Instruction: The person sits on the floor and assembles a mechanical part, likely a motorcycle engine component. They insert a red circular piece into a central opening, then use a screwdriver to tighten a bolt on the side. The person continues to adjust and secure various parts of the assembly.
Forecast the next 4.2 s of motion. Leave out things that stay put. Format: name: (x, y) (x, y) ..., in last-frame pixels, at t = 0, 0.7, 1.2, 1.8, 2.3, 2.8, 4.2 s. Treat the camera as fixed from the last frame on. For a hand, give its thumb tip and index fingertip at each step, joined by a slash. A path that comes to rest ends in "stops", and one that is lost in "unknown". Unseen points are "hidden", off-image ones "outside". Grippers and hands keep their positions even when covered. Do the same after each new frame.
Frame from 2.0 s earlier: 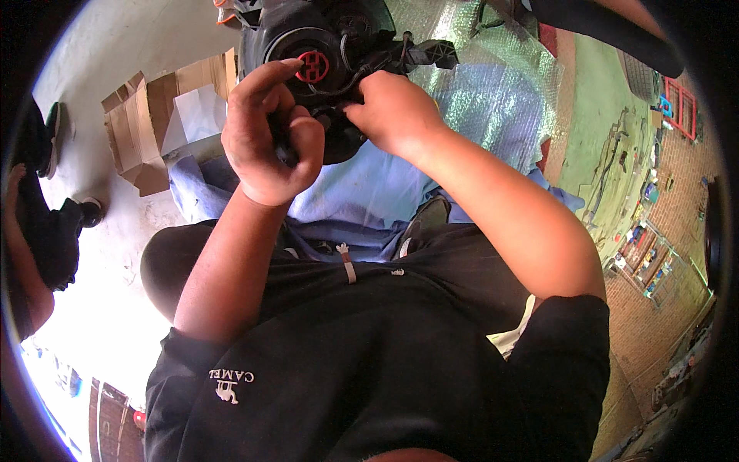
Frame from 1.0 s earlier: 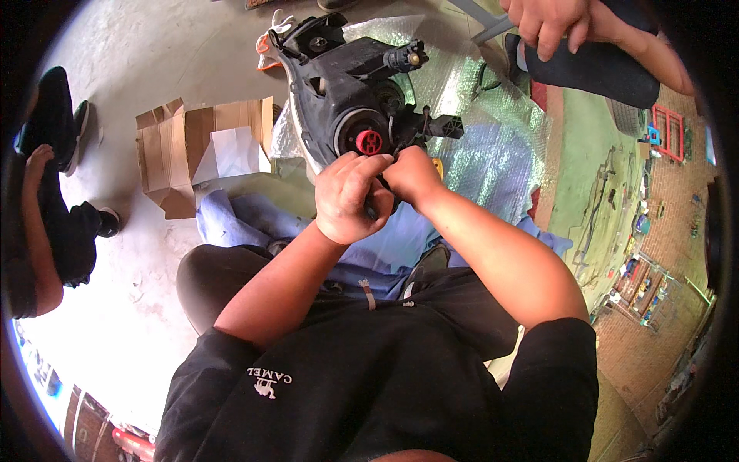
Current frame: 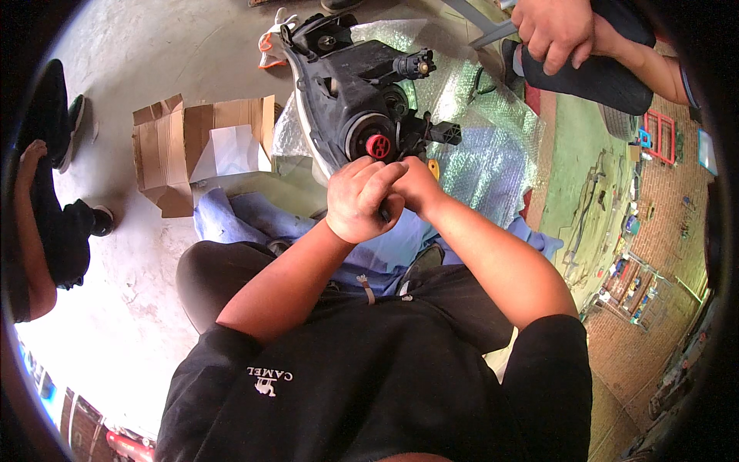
left hand: (386, 189)/(402, 164) (394, 194)/(411, 170) (388, 189)/(403, 164) (382, 187)/(401, 165) (382, 185)/(400, 161) (364, 179)/(377, 145) (363, 175)/(372, 142)
right hand: (383, 179)/(387, 182) (391, 179)/(393, 175) (388, 173)/(391, 178) (385, 177)/(391, 177) (384, 174)/(386, 179) (378, 165)/(385, 163) (379, 162)/(383, 163)

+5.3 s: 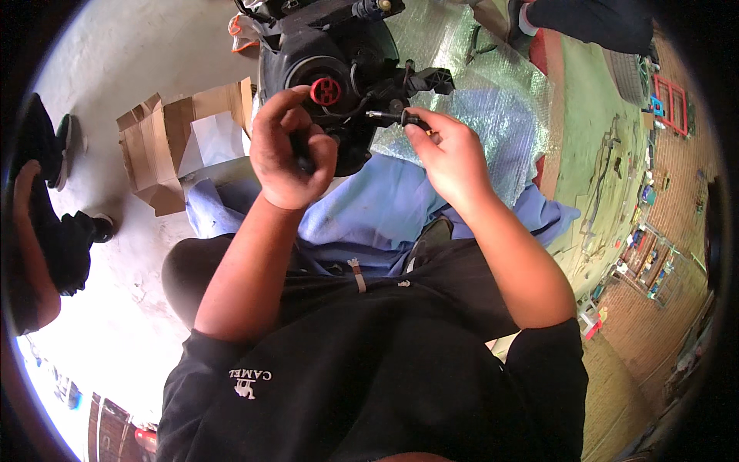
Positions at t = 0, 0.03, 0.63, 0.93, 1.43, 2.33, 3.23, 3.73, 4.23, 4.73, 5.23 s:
black car headlight assembly with red cap: (328, 72) (328, 72) (355, 82) (361, 79) (359, 77) (352, 74) (353, 73) (355, 72) (355, 72) (362, 71) (360, 84)
small bulb in black socket: (395, 117) (397, 118) (399, 110) (386, 108) (381, 108) hidden hidden hidden hidden hidden hidden
left hand: (308, 134)/(294, 86) (307, 134)/(292, 86) (303, 108)/(280, 49) (311, 98)/(285, 39) (311, 100)/(285, 43) (302, 108)/(286, 51) (305, 109)/(286, 55) (306, 109)/(287, 53) (306, 109)/(288, 53) (332, 121)/(323, 72) (349, 154)/(355, 121)
right hand: (405, 128)/(410, 110) (409, 131)/(412, 113) (414, 120)/(413, 99) (388, 114)/(390, 96) (386, 118)/(389, 104) (374, 115)/(369, 117) (375, 114)/(375, 118) (367, 122)/(370, 112) (364, 122)/(372, 116) (368, 124)/(376, 120) (374, 133)/(383, 130)

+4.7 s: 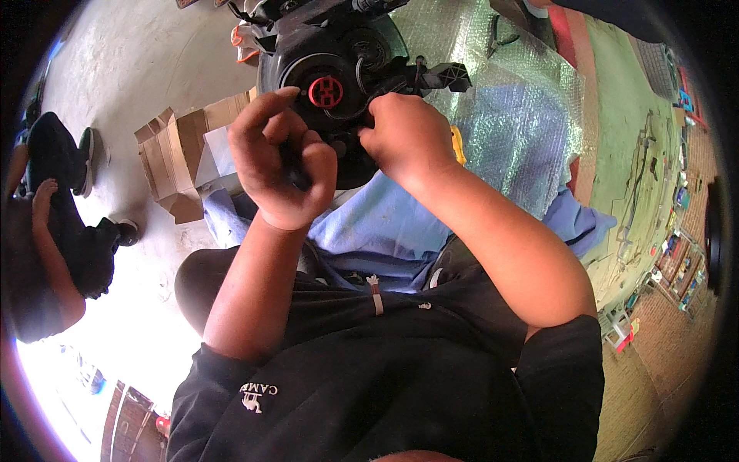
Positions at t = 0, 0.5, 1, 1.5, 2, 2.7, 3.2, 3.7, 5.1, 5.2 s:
black car headlight assembly with red cap: (330, 79) (340, 91) (325, 80) (311, 75) (316, 75) (321, 82) (323, 88) (327, 87) (308, 71) (306, 70)
left hand: (306, 138)/(278, 88) (339, 170)/(333, 136) (344, 169)/(340, 137) (346, 169)/(349, 137) (338, 165)/(326, 128) (313, 158)/(291, 112) (295, 146)/(260, 100) (294, 144)/(258, 100) (327, 149)/(320, 112) (333, 147)/(326, 109)
right hand: (368, 132)/(378, 127) (379, 141)/(391, 137) (381, 140)/(393, 136) (384, 144)/(397, 145) (379, 141)/(392, 136) (375, 138)/(387, 132) (365, 137)/(377, 128) (359, 132)/(378, 129) (371, 134)/(381, 131) (375, 135)/(383, 133)

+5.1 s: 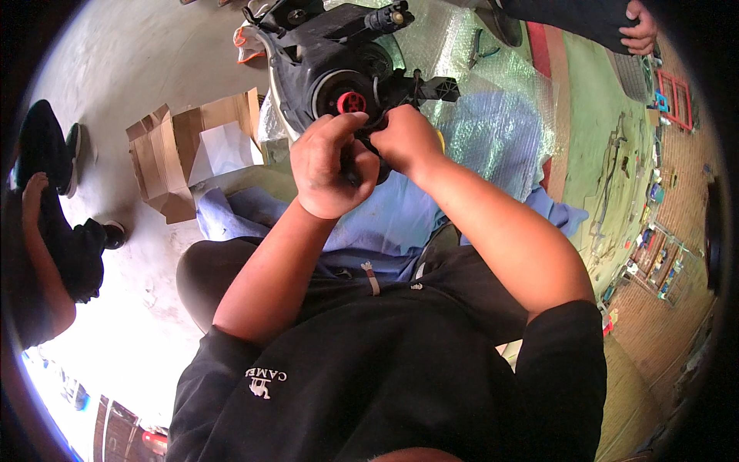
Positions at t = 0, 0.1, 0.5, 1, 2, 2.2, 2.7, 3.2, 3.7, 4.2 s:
black car headlight assembly with red cap: (339, 76) (338, 75) (338, 69) (328, 70) (351, 71) (372, 68) (375, 64) (377, 60) (366, 69) (365, 81)
small bulb in black socket: hidden hidden hidden hidden (462, 120) (476, 119) (599, 206) (631, 266) (489, 159) (420, 138)
left hand: (348, 145)/(351, 111) (353, 143)/(357, 110) (377, 152)/(385, 123) (376, 149)/(384, 119) (329, 125)/(319, 80) (328, 112)/(325, 64) (316, 97)/(316, 58) (322, 85)/(324, 42) (319, 78)/(305, 20) (303, 79)/(305, 3)
right hand: (373, 136)/(380, 133) (376, 136)/(382, 135) (384, 146)/(387, 145) (383, 141)/(389, 147) (474, 136)/(471, 119) (489, 146)/(482, 122) (622, 208)/(619, 173) (662, 269)/(647, 232) (520, 143)/(491, 145) (437, 143)/(439, 129)

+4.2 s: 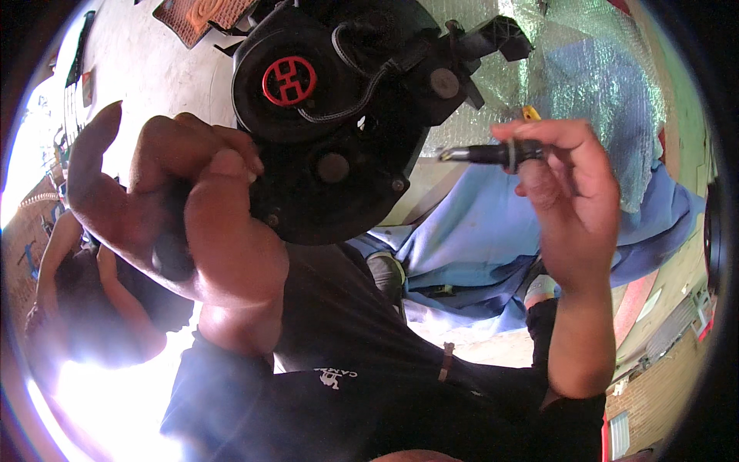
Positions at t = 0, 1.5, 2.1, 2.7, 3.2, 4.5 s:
black car headlight assembly with red cap: (329, 98) (322, 100) (326, 100) (309, 97) (311, 79) (250, 83)
left hand: (212, 160)/(111, 89) (241, 162)/(123, 94) (248, 165)/(116, 92) (249, 161)/(129, 95) (277, 163)/(177, 91) (399, 175)/(361, 139)
right hand: (524, 161)/(524, 129) (428, 135)/(408, 119) (396, 123)/(385, 119) (405, 126)/(400, 126) (412, 127)/(418, 125) (426, 162)/(442, 159)

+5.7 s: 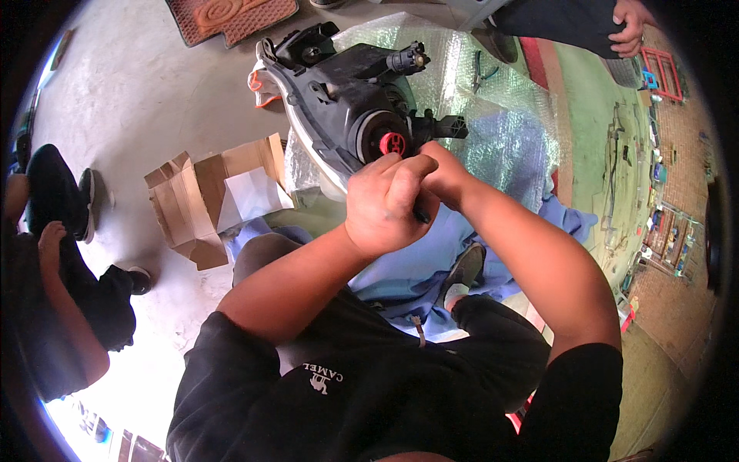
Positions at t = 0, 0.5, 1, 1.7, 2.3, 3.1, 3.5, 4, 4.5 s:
left hand: (417, 182)/(428, 160) (413, 176)/(421, 152) (410, 175)/(417, 149) (407, 168)/(411, 140) (405, 168)/(408, 138) (415, 170)/(414, 143) (415, 171)/(416, 145) (426, 175)/(428, 151) (414, 167)/(413, 145)
right hand: (402, 180)/(409, 178) (406, 179)/(410, 176) (397, 178)/(410, 171) (397, 174)/(409, 171) (402, 172)/(403, 166) (400, 170)/(402, 173) (395, 170)/(406, 169) (397, 175)/(398, 176) (385, 171)/(397, 165)

